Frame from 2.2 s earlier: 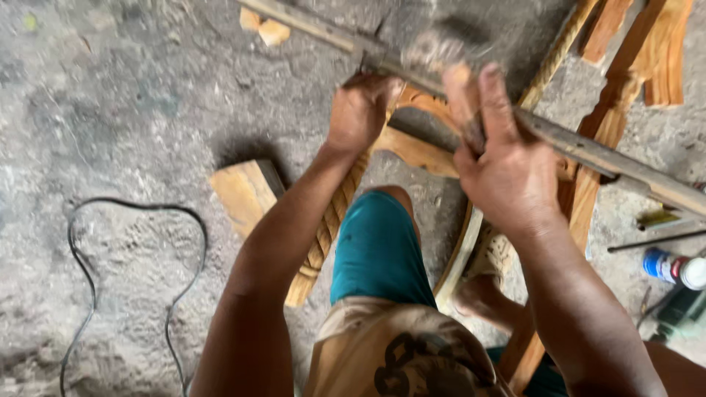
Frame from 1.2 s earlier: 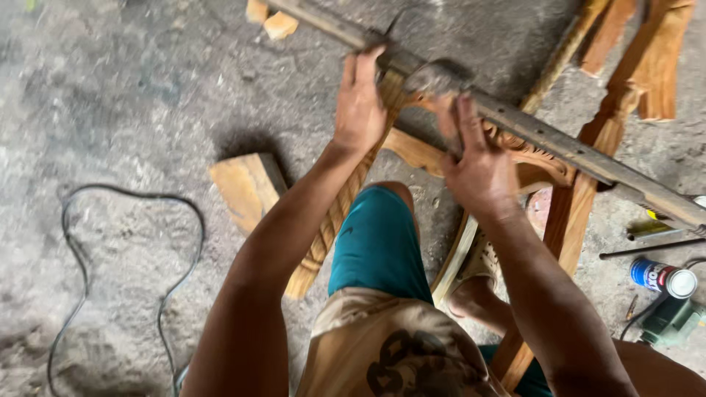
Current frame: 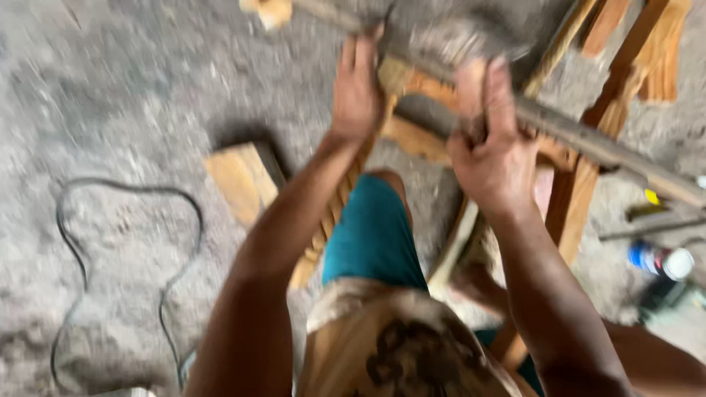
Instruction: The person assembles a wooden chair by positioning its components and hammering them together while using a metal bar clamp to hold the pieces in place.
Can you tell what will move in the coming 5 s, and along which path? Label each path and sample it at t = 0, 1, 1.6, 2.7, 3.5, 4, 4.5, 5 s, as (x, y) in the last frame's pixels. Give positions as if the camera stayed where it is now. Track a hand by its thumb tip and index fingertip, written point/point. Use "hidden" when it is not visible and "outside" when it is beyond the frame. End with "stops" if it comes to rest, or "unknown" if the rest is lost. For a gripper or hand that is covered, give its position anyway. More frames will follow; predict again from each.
claw hammer: (471, 88) (560, 326) (637, 333) (700, 285) (644, 246) (689, 266) (683, 259) outside
left hand: (361, 56)/(372, 17) (416, 232)/(413, 230) (433, 230)/(433, 227) (615, 187)/(621, 184) (595, 182)/(619, 160) (597, 182)/(619, 162) (630, 144)/(622, 123) (625, 143)/(592, 129)
right hand: (462, 125)/(466, 69) (575, 359)/(579, 307) (635, 362)/(635, 318) (692, 316)/outside (628, 277)/(698, 250) (661, 284)/outside (681, 295)/outside (705, 299)/outside

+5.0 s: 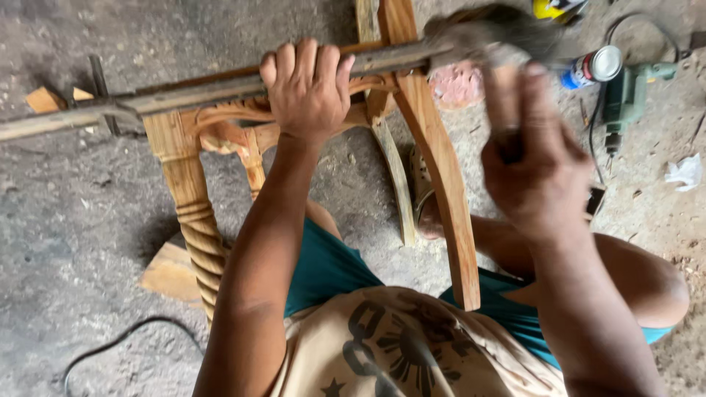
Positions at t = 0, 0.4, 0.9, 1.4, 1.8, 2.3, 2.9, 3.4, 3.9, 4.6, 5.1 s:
claw hammer: (502, 94) (535, 90) (462, 105) (526, 115) (464, 126) (482, 113) (461, 123) (482, 126) (480, 168) (459, 180) (463, 199)
left hand: (350, 56)/(329, 61) (347, 55)/(329, 59) (344, 56)/(325, 62) (350, 55)/(331, 55) (343, 54)/(324, 60) (348, 52)/(328, 61) (350, 61)/(331, 60) (352, 74)/(330, 80) (394, 157)/(387, 160) (353, 199)/(351, 200) (347, 198)/(349, 195)
right hand: (508, 127)/(515, 74) (515, 131)/(513, 84) (501, 133)/(510, 91) (496, 139)/(501, 100) (481, 142)/(492, 97) (487, 135)/(480, 85) (485, 133)/(481, 74) (496, 152)/(496, 106) (476, 199)/(507, 148) (469, 209)/(489, 160) (474, 224)/(493, 180)

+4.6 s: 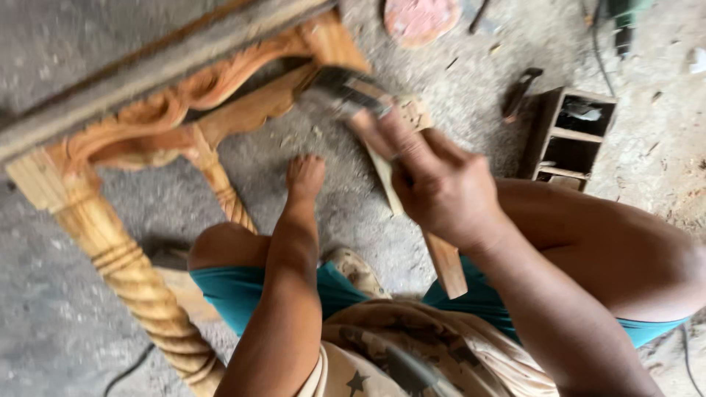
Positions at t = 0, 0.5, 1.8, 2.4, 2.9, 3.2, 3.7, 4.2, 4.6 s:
claw hammer: (375, 130) (385, 150) (488, 119) (472, 135) (478, 91) (368, 183) (331, 196) (367, 89) (354, 68)
left hand: (316, 164)/(316, 165) (311, 164)/(312, 160) (323, 207)/(323, 202) (344, 226)/(348, 225) (444, 151)/(445, 140) (319, 219)/(327, 213) (269, 226)/(281, 220) (270, 101)/(273, 103) (278, 93)/(278, 92)
right hand: (400, 157)/(394, 100) (408, 172)/(406, 121) (428, 107)/(427, 111) (479, 156)/(477, 140) (468, 150)/(465, 143) (353, 220)/(365, 214) (314, 240)/(330, 229) (372, 138)/(382, 93) (367, 101)/(365, 60)

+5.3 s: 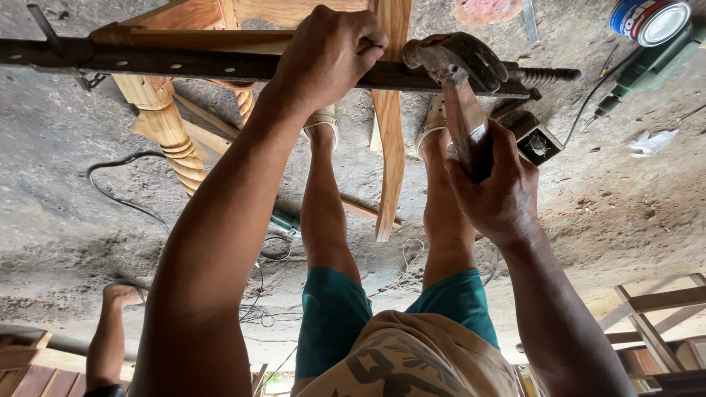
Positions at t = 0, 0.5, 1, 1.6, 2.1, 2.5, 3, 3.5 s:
claw hammer: (464, 116) (464, 107) (439, 110) (447, 97) (421, 99) (417, 99) (444, 77) (397, 100)
left hand: (382, 44)/(376, 44) (388, 43)/(384, 43) (391, 46)/(379, 51) (383, 52)/(379, 46) (288, 8)/(293, 6) (288, 5)/(287, 12) (286, 7)/(278, 13) (284, 4)/(280, 18)
right hand: (451, 160)/(484, 117) (454, 152)/(488, 98) (448, 139)/(478, 89) (449, 145)/(480, 86) (441, 128)/(467, 69) (438, 138)/(449, 71) (434, 137)/(451, 71) (424, 136)/(427, 70)

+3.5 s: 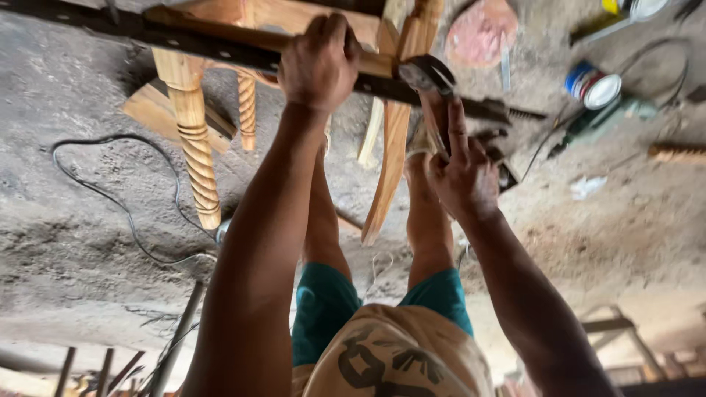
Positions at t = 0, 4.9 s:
claw hammer: (437, 116) (425, 137)
right hand: (450, 149)/(470, 95) (443, 151)/(441, 134)

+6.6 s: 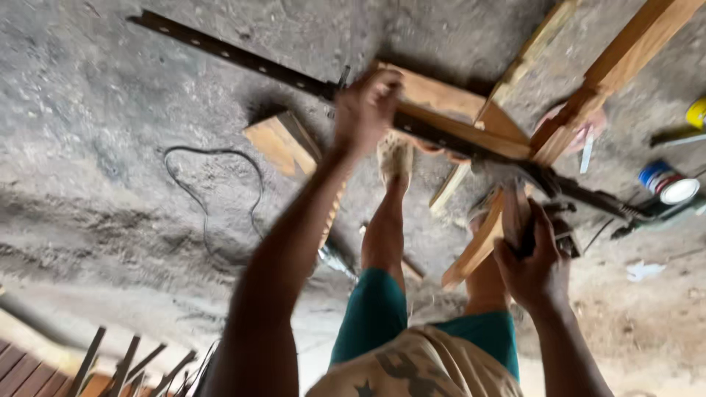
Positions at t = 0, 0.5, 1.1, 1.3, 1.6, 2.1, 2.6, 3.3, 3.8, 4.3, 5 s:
claw hammer: (515, 212) (459, 166) (445, 159) (454, 175) (448, 209) (379, 191) (409, 156) (413, 152) (402, 146) (403, 152) (405, 142)
long metal bar clamp: (403, 121) (403, 121) (403, 121) (403, 121) (403, 121) (403, 121) (384, 125) (389, 129) (405, 124) (378, 113) (376, 100)
left hand: (401, 83)/(403, 76) (375, 85)/(376, 84) (375, 84)/(373, 85) (352, 58)/(357, 63) (351, 167)/(357, 159) (376, 153)/(370, 146) (396, 109)/(384, 110) (394, 113)/(378, 102) (387, 112)/(378, 106) (392, 113)/(378, 108) (391, 102)/(383, 103)
right hand: (498, 239)/(534, 200) (445, 193)/(477, 146) (432, 187)/(460, 139) (436, 203)/(467, 157) (428, 235)/(457, 203) (626, 220)/(634, 214) (561, 196)/(551, 195) (606, 145)/(611, 130) (703, 175)/(679, 164) (603, 191)/(611, 191) (609, 179)/(621, 174)

